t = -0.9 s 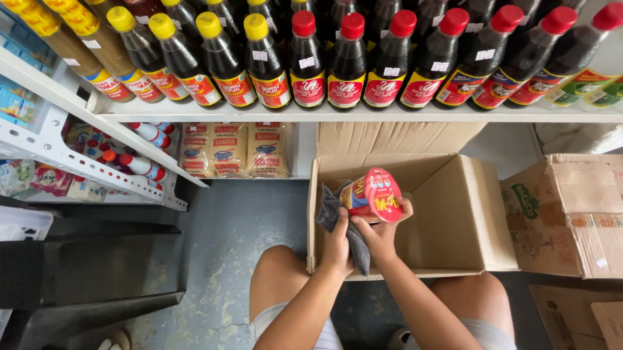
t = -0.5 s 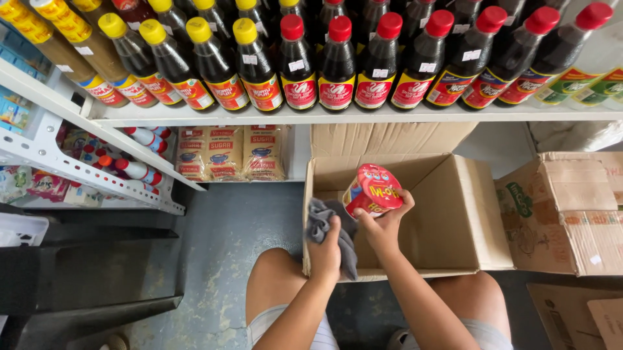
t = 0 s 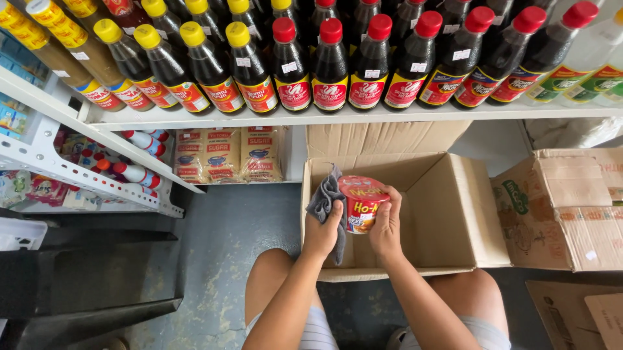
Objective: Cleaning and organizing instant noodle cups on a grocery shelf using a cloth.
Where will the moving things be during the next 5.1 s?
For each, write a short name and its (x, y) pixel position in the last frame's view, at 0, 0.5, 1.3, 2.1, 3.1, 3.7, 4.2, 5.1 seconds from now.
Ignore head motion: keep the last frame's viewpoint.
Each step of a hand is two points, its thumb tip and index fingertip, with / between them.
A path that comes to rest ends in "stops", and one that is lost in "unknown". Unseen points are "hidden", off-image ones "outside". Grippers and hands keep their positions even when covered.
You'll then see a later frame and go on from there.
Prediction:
red Ho-Mi noodle cup: (363, 203) (365, 202) (356, 219) (390, 196) hidden hidden hidden hidden
dark gray cloth: (327, 206) (328, 214) (328, 206) (339, 211) hidden hidden hidden hidden
left hand: (341, 201)/(338, 185) (334, 201)/(339, 189) (344, 203)/(343, 191) (356, 205)/(354, 186) unknown
right hand: (387, 203)/(383, 187) (369, 216)/(390, 188) (351, 247)/(378, 194) (380, 231)/(407, 179) unknown

